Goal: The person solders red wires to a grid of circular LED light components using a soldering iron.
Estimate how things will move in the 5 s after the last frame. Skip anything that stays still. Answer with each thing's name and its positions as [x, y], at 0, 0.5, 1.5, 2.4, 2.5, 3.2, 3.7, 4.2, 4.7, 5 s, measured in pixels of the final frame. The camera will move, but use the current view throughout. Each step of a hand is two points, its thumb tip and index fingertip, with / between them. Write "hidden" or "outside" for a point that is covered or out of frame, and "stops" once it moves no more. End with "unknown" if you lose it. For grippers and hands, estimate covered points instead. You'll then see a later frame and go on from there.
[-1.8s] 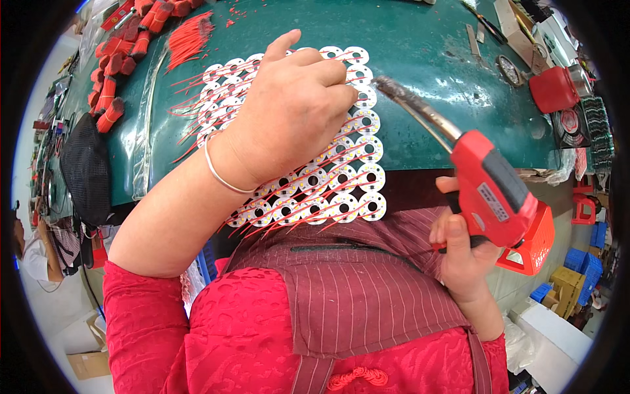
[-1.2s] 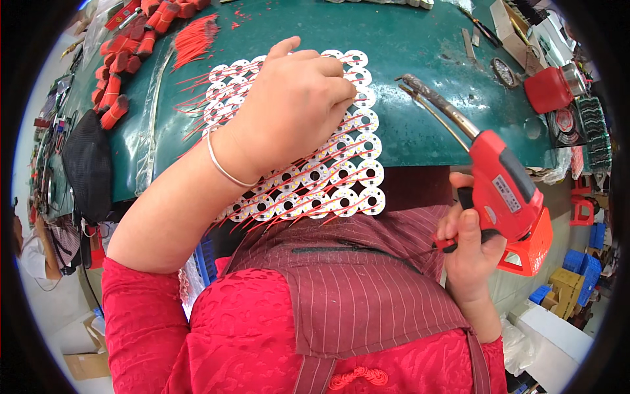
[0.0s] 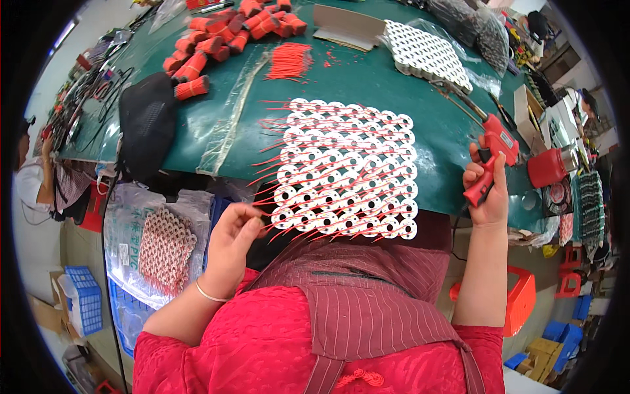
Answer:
red soldering gun: [498, 143] [494, 141] [496, 142] [501, 141] [500, 144] [509, 154] [511, 155] [510, 155] [507, 148] [506, 153]
LED panel with red wires: [346, 167] [352, 167] [201, 249] [151, 239] [151, 239] [151, 239] [151, 239] [151, 239] [151, 239] hidden
white LED ring panel: [426, 55] [426, 55] [426, 55] [426, 55] [426, 55] [426, 55] [428, 53] [421, 119] [400, 140] [404, 137]
left hand: [258, 220]/[259, 214] [293, 222]/[301, 206] [191, 291]/[195, 278] [181, 306]/[176, 316] [188, 300]/[180, 306] [392, 95]/[396, 82] [401, 70]/[405, 64] [353, 124]/[366, 117] [342, 159]/[325, 155] [353, 105]/[348, 92]
right hand: [504, 156]/[484, 139] [501, 154]/[481, 137] [501, 154]/[484, 137] [505, 156]/[488, 137] [505, 159]/[487, 139] [517, 167]/[497, 145] [518, 168]/[497, 148] [516, 167]/[498, 146] [512, 160]/[492, 141] [512, 166]/[491, 145]

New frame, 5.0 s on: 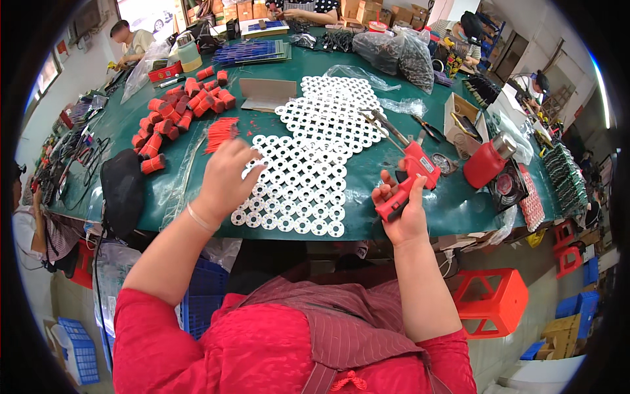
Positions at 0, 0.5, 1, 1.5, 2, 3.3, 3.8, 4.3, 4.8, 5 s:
white LED ring panel: [293, 186] [293, 186] [293, 186] [293, 186] [293, 186] [303, 189] [308, 181] [302, 182] stops
white LED ring panel: [331, 124] [335, 125] [334, 106] [339, 92] [341, 96] stops
left hand: [263, 167]/[256, 157] [285, 110]/[279, 117] [290, 100]/[289, 101] [310, 107]/[310, 107] [321, 123]/[332, 101] [300, 209]/[310, 178] [305, 201]/[314, 173] [210, 153]/[214, 147] stops

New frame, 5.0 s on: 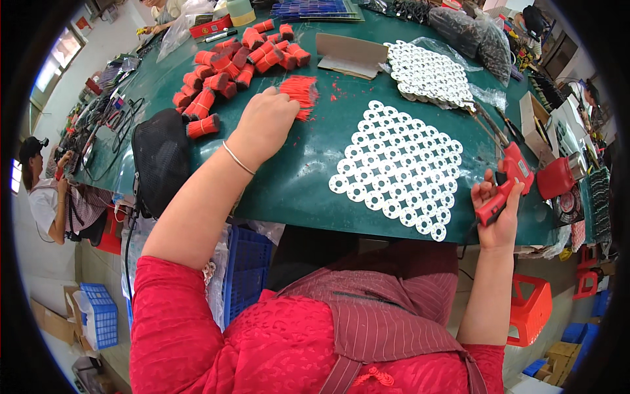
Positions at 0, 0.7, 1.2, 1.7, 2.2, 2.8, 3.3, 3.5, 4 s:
red soldering gun: [516, 169] [525, 182] [566, 233] hidden hidden [513, 243] [504, 251] [500, 256] [501, 229]
small bunch of red wires: hidden hidden hidden [290, 104] [297, 105] [332, 170] [353, 211] [321, 184] [336, 176]
left hand: [283, 116]/[288, 115] [284, 114]/[289, 110] [286, 112]/[290, 111] [286, 114]/[288, 114] [288, 116]/[295, 110] [326, 176]/[336, 174] [343, 217]/[352, 216] [309, 188]/[312, 182] [317, 177]/[325, 169]
right hand: [522, 185]/[502, 164] [528, 196]/[511, 175] [563, 251]/[553, 226] unknown

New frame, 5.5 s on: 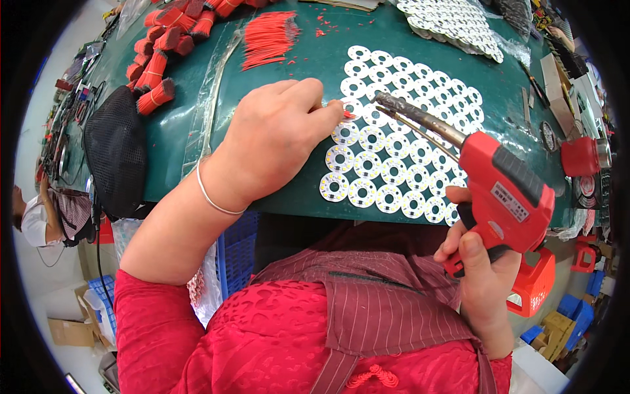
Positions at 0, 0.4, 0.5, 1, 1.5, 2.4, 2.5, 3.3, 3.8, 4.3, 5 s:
red soldering gun: [502, 195] [488, 192] [485, 190] [478, 189] [474, 189] [481, 191] [479, 189] [470, 190] [488, 205] [488, 211] [478, 207]
right hand: [474, 229]/[471, 186] [448, 232]/[457, 185] [440, 232]/[452, 190] [436, 227]/[449, 185] [429, 231]/[445, 188] [441, 228]/[454, 184] [438, 227]/[454, 184] [428, 230]/[445, 187] [443, 239]/[459, 192] [443, 246]/[460, 200] [434, 242]/[447, 202]

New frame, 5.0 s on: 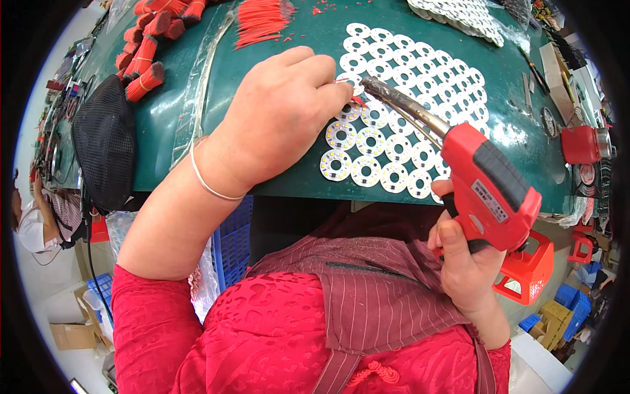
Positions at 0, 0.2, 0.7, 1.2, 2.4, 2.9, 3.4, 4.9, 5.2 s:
red soldering gun: [488, 187] [484, 184] [498, 187] [499, 200] [480, 203] [476, 200] [497, 205] [480, 214] [498, 217]
small bunch of red wires: [358, 101] [358, 101] [357, 101] [351, 98] [344, 115] [343, 114] [341, 112] [350, 123] [350, 124]
left hand: [329, 100]/[345, 90] [330, 100]/[345, 90] [330, 100]/[345, 89] [322, 94]/[338, 85] [320, 111]/[330, 103] [322, 110]/[329, 103] [324, 106]/[331, 98] [327, 120]/[338, 116] [328, 121]/[338, 115]
right hand: [444, 224]/[456, 182] [442, 222]/[456, 180] [453, 220]/[466, 177] [453, 236]/[468, 189] [434, 240]/[452, 194] [429, 240]/[446, 199] [452, 240]/[469, 191] [434, 251]/[450, 211] [452, 251]/[465, 205]

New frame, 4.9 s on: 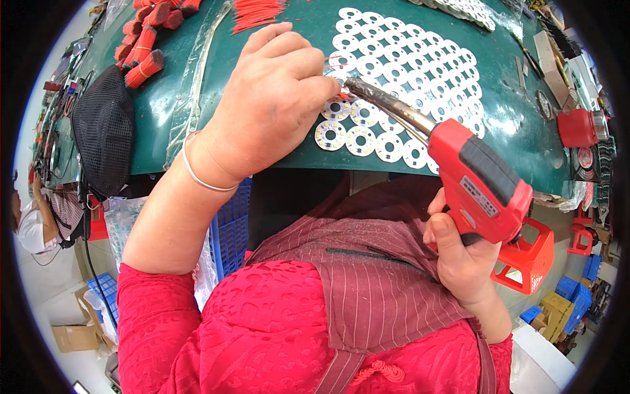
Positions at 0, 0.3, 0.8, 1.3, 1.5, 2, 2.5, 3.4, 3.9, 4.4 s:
red soldering gun: [477, 182] [496, 183] [500, 200] [485, 199] [482, 196] [473, 193] [482, 196] [471, 193] [479, 195] [483, 196]
small bunch of red wires: [343, 97] [343, 97] [334, 112] [328, 112] [329, 112] [327, 111] [327, 112] [327, 109] [326, 109] [314, 107]
left hand: [321, 94]/[331, 89] [322, 96]/[331, 88] [312, 109]/[321, 104] [306, 108]/[319, 107] [302, 109]/[318, 107] [302, 110]/[313, 110] [300, 110]/[317, 106] [301, 107]/[315, 105] [300, 106]/[316, 105] [294, 105]/[300, 99]
right hand: [433, 222]/[447, 180] [452, 219]/[462, 174] [458, 237]/[466, 187] [443, 240]/[458, 187] [437, 238]/[454, 190] [434, 234]/[449, 182] [434, 235]/[449, 187] [430, 233]/[444, 190] [435, 235]/[452, 183] [442, 238]/[457, 185]

